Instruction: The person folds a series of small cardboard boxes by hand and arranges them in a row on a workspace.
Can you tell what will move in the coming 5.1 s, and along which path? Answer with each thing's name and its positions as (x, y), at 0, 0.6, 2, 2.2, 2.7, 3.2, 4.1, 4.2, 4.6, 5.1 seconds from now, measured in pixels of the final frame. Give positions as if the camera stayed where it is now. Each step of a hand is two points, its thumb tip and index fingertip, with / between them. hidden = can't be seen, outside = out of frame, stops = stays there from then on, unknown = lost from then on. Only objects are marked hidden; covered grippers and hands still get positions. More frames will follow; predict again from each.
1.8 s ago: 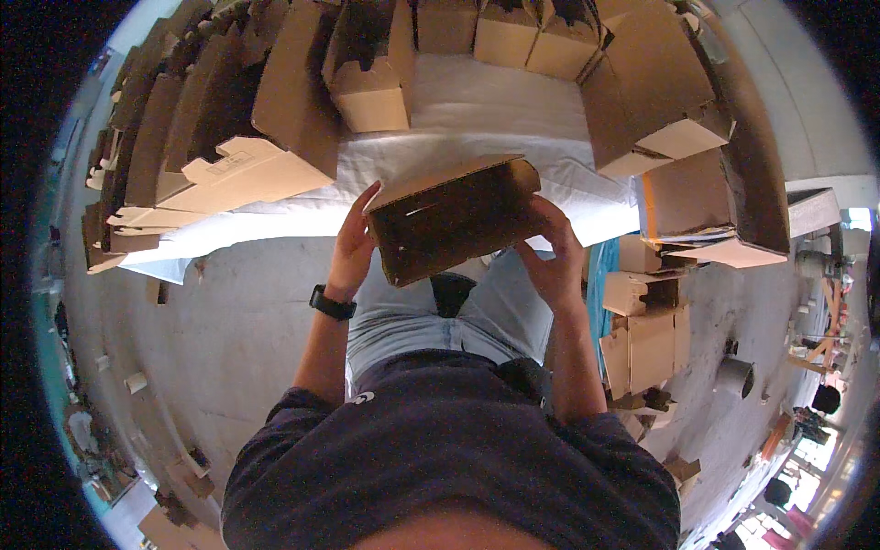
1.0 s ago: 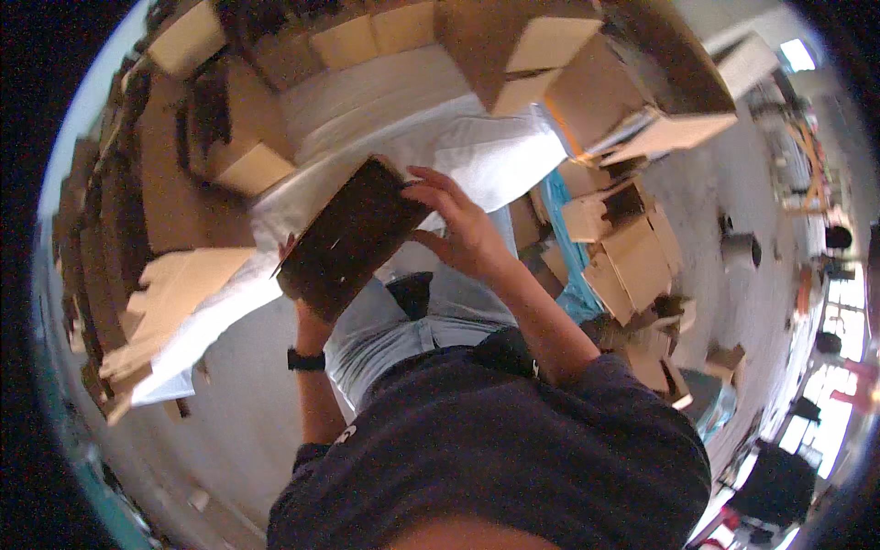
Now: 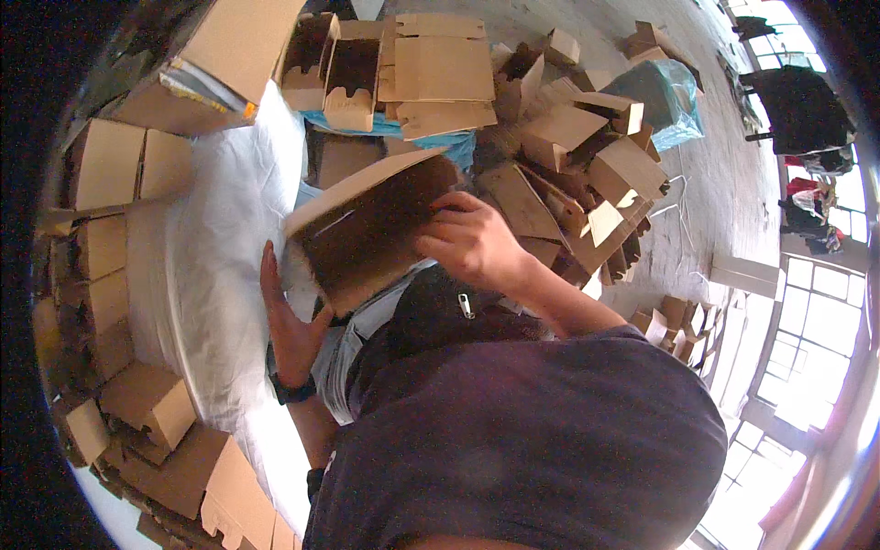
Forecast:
folded open cardboard box: (371, 225) (640, 199) (620, 231) (621, 230) (634, 225) (634, 225) (634, 225) (634, 225) (634, 225) hidden
cardboard box blank with notched flaps: (440, 62) (440, 62) (440, 62) (440, 62) (440, 62) (438, 63) (435, 59) (434, 59) (449, 56) outside
left hand: (338, 296)/(273, 247) (316, 281)/(294, 246) (326, 289)/(317, 257) (323, 288)/(314, 257) (323, 290)/(315, 260) (306, 318)/(290, 293) stops
right hand: (434, 253)/(428, 247) (634, 244)/(645, 241) (605, 233)/(614, 241) (622, 233)/(628, 247) (539, 118)/(546, 112) (484, 89)/(490, 95) (468, 87)/(474, 94) (468, 87)/(473, 95) (506, 86)/(503, 87) (531, 52)/(517, 45)

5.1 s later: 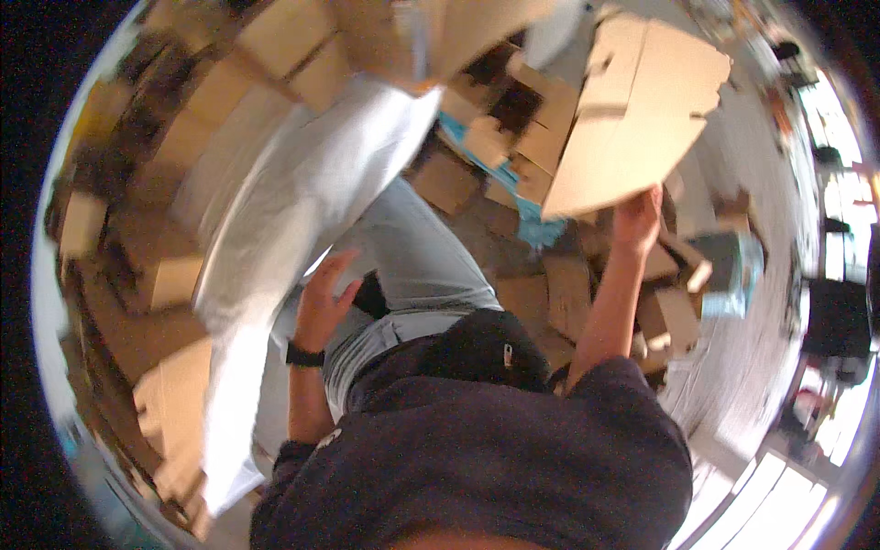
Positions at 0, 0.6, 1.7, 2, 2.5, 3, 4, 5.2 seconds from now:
cardboard box blank with notched flaps: (635, 117) (241, 241) (274, 242) (278, 242) (270, 211) (280, 199) (213, 201) (228, 194)
left hand: (356, 281)/(354, 253) (282, 330)/(278, 315) (280, 324)/(265, 309) (282, 323)/(265, 310) (307, 308)/(294, 288) (312, 305)/(265, 300) (286, 286)/(241, 264) (156, 408)/(95, 378)
right hand: (656, 187)/(649, 176) (354, 154)/(335, 142) (388, 177)/(381, 166) (377, 201)/(372, 186) (361, 153)/(349, 130) (343, 177)/(342, 149) (275, 285)/(252, 226) (296, 182)/(265, 163)

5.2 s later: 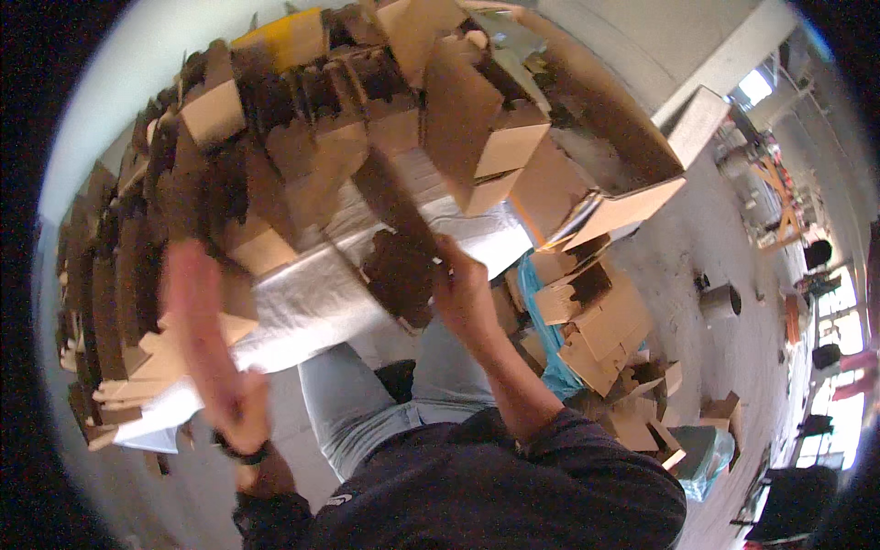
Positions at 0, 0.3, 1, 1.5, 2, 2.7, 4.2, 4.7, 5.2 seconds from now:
cardboard box blank with notched flaps: (378, 234) (409, 217) (381, 217) (388, 206) (381, 206) (360, 217) (356, 199) (305, 260) (335, 249)
left hand: (253, 373)/(180, 282) outside/(96, 446) (401, 338)/(383, 290) (349, 286)/(337, 250) unknown
right hand: (442, 267)/(427, 235) (459, 261)/(455, 235) (446, 255)/(441, 227) (445, 239)/(443, 211) (442, 238)/(426, 211) (436, 249)/(417, 221) (399, 265)/(412, 206) (435, 281)/(444, 208) (416, 291)/(394, 253)

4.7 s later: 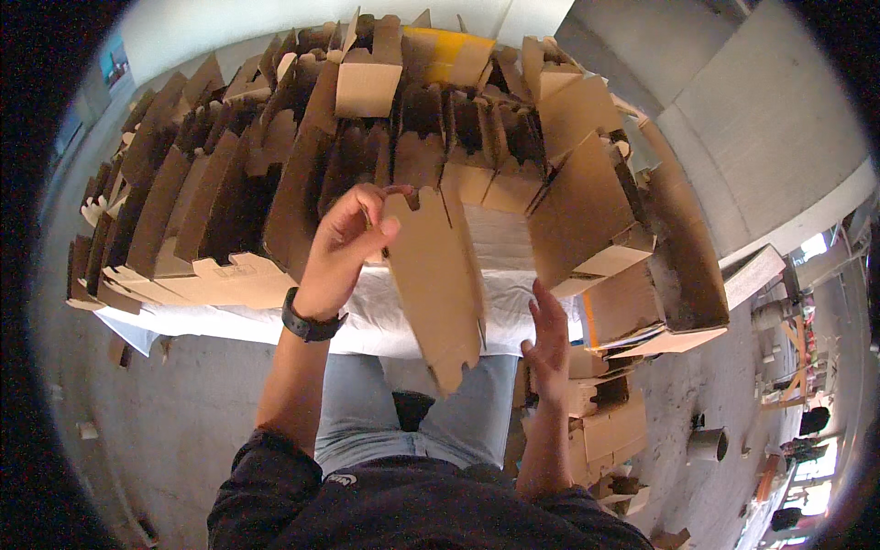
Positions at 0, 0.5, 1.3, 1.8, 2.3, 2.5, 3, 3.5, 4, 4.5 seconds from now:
cardboard box blank with notched flaps: (435, 285) (443, 280) (461, 289) (457, 270) (468, 289) (466, 286) (468, 286) (455, 272) (451, 271) (454, 279)
left hand: (399, 228)/(377, 230) (404, 217)/(392, 208) (426, 262)/(415, 212) (474, 376)/(440, 293) (434, 257)/(449, 208) (435, 253)/(449, 209) (423, 223)/(438, 193) (439, 226)/(421, 184) (451, 318)/(408, 246) (444, 315)/(411, 251)
right hand: (514, 347)/(545, 289) (483, 345)/(484, 305) (526, 335)/(529, 307) (509, 311)/(520, 283) (528, 240)/(530, 238) (522, 241)/(528, 234) (511, 293)/(524, 260) (501, 262)/(503, 250) (492, 263)/(507, 237) (481, 318)/(508, 273)

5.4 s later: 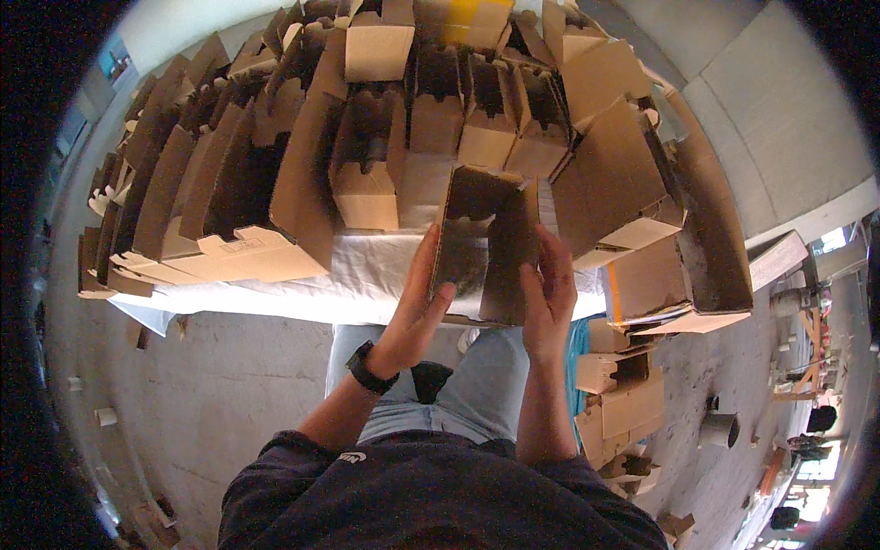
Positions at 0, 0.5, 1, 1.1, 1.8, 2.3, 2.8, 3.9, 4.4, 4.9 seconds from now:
cardboard box blank with notched flaps: (485, 247) (491, 267) (475, 206) (474, 206) (473, 202) (482, 187) (471, 194) (469, 181) (476, 187) (465, 194)
right hand: (527, 267)/(542, 228) (537, 279)/(532, 258) (516, 194)/(515, 180) (512, 207)/(516, 185) (502, 262)/(517, 232) (509, 256)/(522, 233) (491, 257)/(508, 237) (497, 267)/(504, 247) (502, 265)/(520, 244) (490, 269)/(513, 247)

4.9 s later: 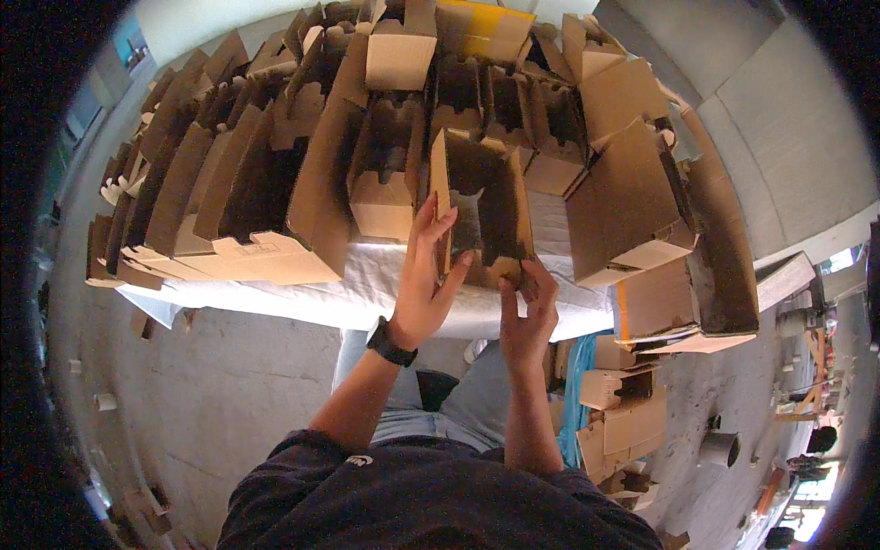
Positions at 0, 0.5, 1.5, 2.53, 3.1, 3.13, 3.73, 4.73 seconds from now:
left hand: (456, 257)/(452, 212) (455, 260)/(453, 210) (461, 254)/(435, 201) (449, 260)/(439, 203) (461, 254)/(438, 201) (465, 257)/(439, 201) (479, 274)/(440, 203) (476, 276)/(437, 202)
right hand: (502, 284)/(526, 263) (505, 282)/(531, 257) (518, 284)/(535, 256) (496, 302)/(501, 271) (496, 294)/(494, 273) (497, 293)/(494, 272) (501, 264)/(513, 232) (478, 225)/(494, 181)

